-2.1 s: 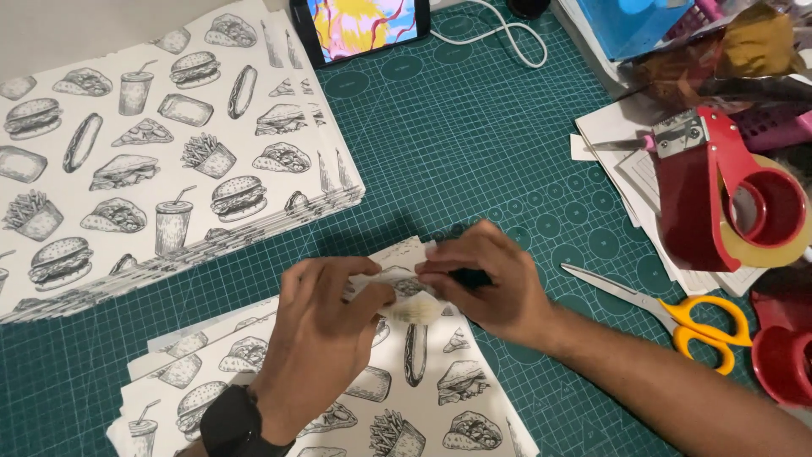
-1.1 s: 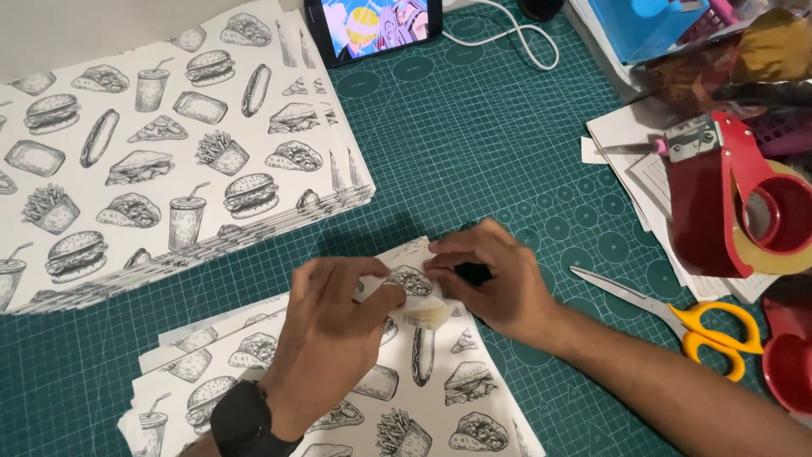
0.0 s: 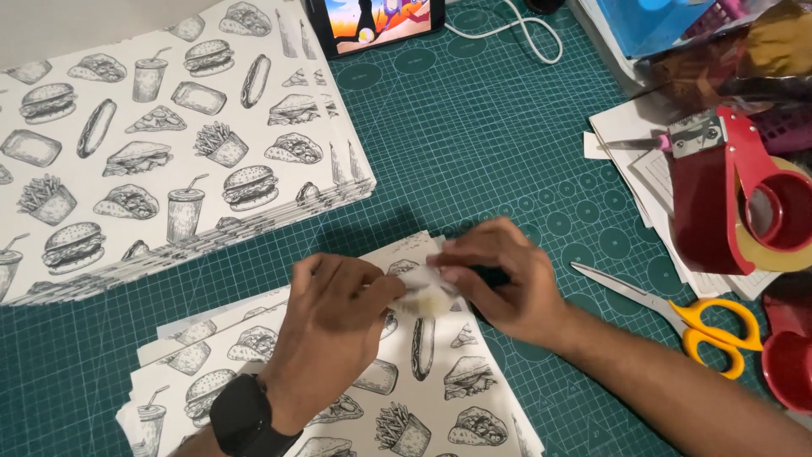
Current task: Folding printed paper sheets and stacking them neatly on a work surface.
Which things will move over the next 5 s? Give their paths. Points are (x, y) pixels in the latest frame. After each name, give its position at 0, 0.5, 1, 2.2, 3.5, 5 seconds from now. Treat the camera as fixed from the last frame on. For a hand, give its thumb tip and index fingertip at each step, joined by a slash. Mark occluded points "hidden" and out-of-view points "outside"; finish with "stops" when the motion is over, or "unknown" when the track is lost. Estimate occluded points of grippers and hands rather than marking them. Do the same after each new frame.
right hand: (442, 274)/(446, 247) (431, 275)/(435, 243) (438, 269)/(443, 232) (433, 276)/(443, 241) (435, 273)/(442, 238) (439, 269)/(436, 230)

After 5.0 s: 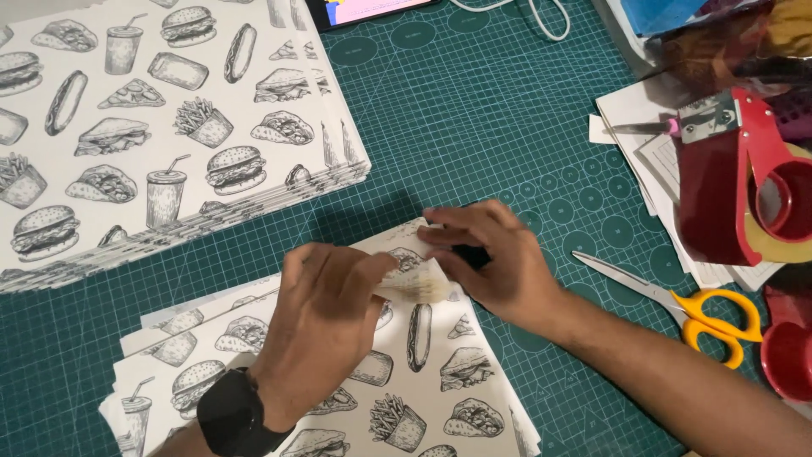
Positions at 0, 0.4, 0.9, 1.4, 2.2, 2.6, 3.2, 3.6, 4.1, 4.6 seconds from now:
batch of food-print paper sheets: (349, 374) (346, 374) (347, 375) (346, 370) (346, 353) (350, 352) (347, 359) (343, 360) (346, 363) (343, 378)
left hand: (359, 290)/(388, 271) (373, 288)/(383, 282) (376, 290)/(385, 278) (381, 288)/(394, 285) (388, 294)/(386, 287) (369, 294)/(384, 272) (375, 288)/(385, 267) (380, 289)/(379, 278) (377, 289)/(378, 280) (388, 297)/(385, 267)
right hand: (438, 257)/(435, 215) (434, 264)/(429, 248) (431, 267)/(430, 231) (431, 259)/(430, 219) (430, 264)/(437, 224) (430, 255)/(433, 218) (432, 255)/(436, 222) (442, 266)/(448, 243) (432, 271)/(447, 250) (435, 301)/(462, 277)

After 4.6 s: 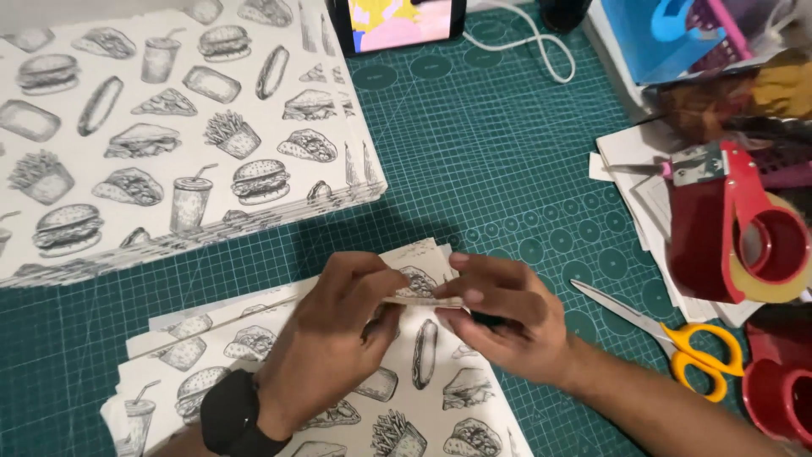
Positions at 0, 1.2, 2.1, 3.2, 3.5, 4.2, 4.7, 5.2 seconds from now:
batch of food-print paper sheets: (353, 388) outside outside outside stops
right hand: (444, 318)/(474, 297) (431, 342)/(417, 317) (432, 340)/(416, 317) (441, 302)/(432, 264) (444, 298)/(437, 257) (447, 294)/(457, 252) (443, 303)/(443, 264) (438, 308)/(436, 274)

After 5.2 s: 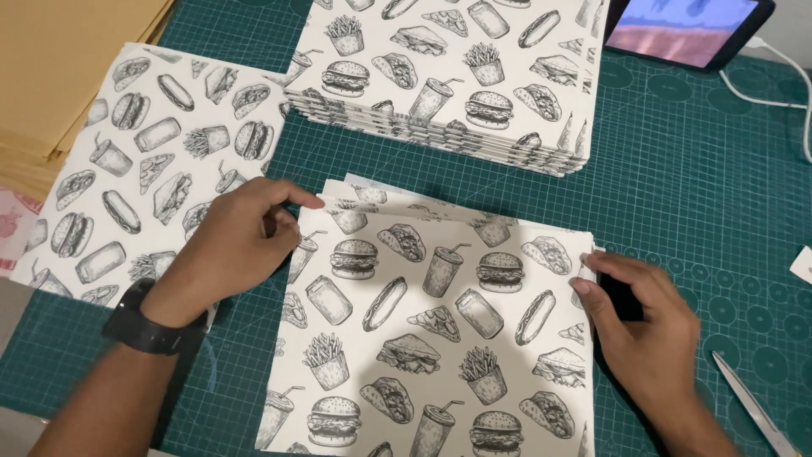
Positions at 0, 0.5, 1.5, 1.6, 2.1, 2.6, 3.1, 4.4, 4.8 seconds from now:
stack of food-print paper sheets: (434, 336) (437, 332) (442, 312) (442, 306) (440, 297) stops
left hand: (292, 227)/(318, 210) (307, 207)/(323, 174) (564, 263)/(574, 230) (557, 257)/(564, 239) (536, 258)/(541, 257) (542, 259)/(553, 261) (544, 252)/(556, 264) (539, 256)/(553, 263) (532, 267)/(550, 260)
right hand: (577, 291)/(591, 263) (585, 285)/(596, 259) (591, 281)/(612, 252) (593, 288)/(606, 269) (590, 286)/(617, 257) (589, 280)/(622, 245) (593, 272)/(623, 243) (618, 278)/(641, 261) (592, 276)/(617, 259)

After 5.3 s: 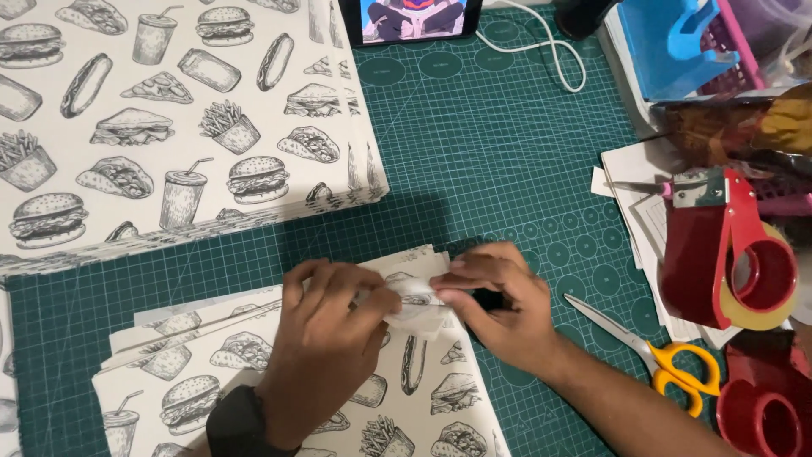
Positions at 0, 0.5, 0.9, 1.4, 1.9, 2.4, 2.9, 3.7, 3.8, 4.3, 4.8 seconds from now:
stack of food-print paper sheets: (315, 381) (318, 378) (358, 373) (374, 371) (362, 372) (359, 373) (338, 373) (325, 377) (322, 377) (306, 374) (304, 379)
left hand: (388, 310)/(392, 305) (385, 305)/(391, 298) (374, 308)/(393, 314) (373, 297)/(401, 310) (377, 303)/(392, 312) (386, 311)/(380, 309) (378, 302)/(383, 302) (395, 310)/(391, 301) (388, 305)/(389, 295) (383, 305)/(388, 293) (382, 307)/(393, 306)
right hand: (441, 297)/(451, 272) (450, 280)/(458, 257) (449, 286)/(444, 268) (442, 294)/(443, 268) (435, 298)/(459, 243) (460, 278)/(462, 258) (438, 280)/(455, 245) (451, 287)/(458, 261) (440, 278)/(452, 239) (431, 281)/(444, 234) (428, 284)/(440, 242)

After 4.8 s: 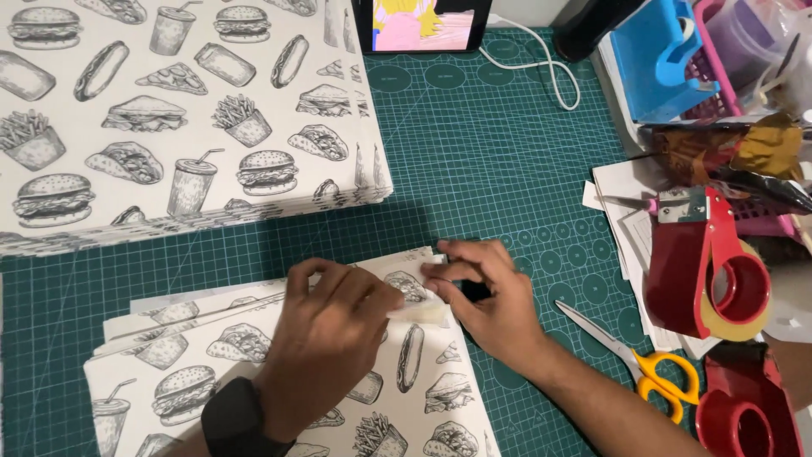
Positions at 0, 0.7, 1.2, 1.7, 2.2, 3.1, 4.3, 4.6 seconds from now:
stack of food-print paper sheets: (304, 374) (299, 377) (300, 378) (302, 377) (306, 376) (334, 364) (333, 364) (325, 367)
left hand: (384, 307)/(396, 305) (382, 298)/(387, 301) (367, 302)/(379, 309) (385, 295)/(389, 304) (381, 302)/(393, 301) (388, 299)/(394, 304) (396, 292)/(391, 314) (380, 299)/(400, 308)
right hand: (428, 286)/(442, 245) (432, 288)/(442, 252) (432, 286)/(443, 254) (432, 289)/(441, 254) (433, 286)/(444, 260) (446, 291)/(450, 263) (459, 280)/(459, 265) (434, 287)/(441, 248)

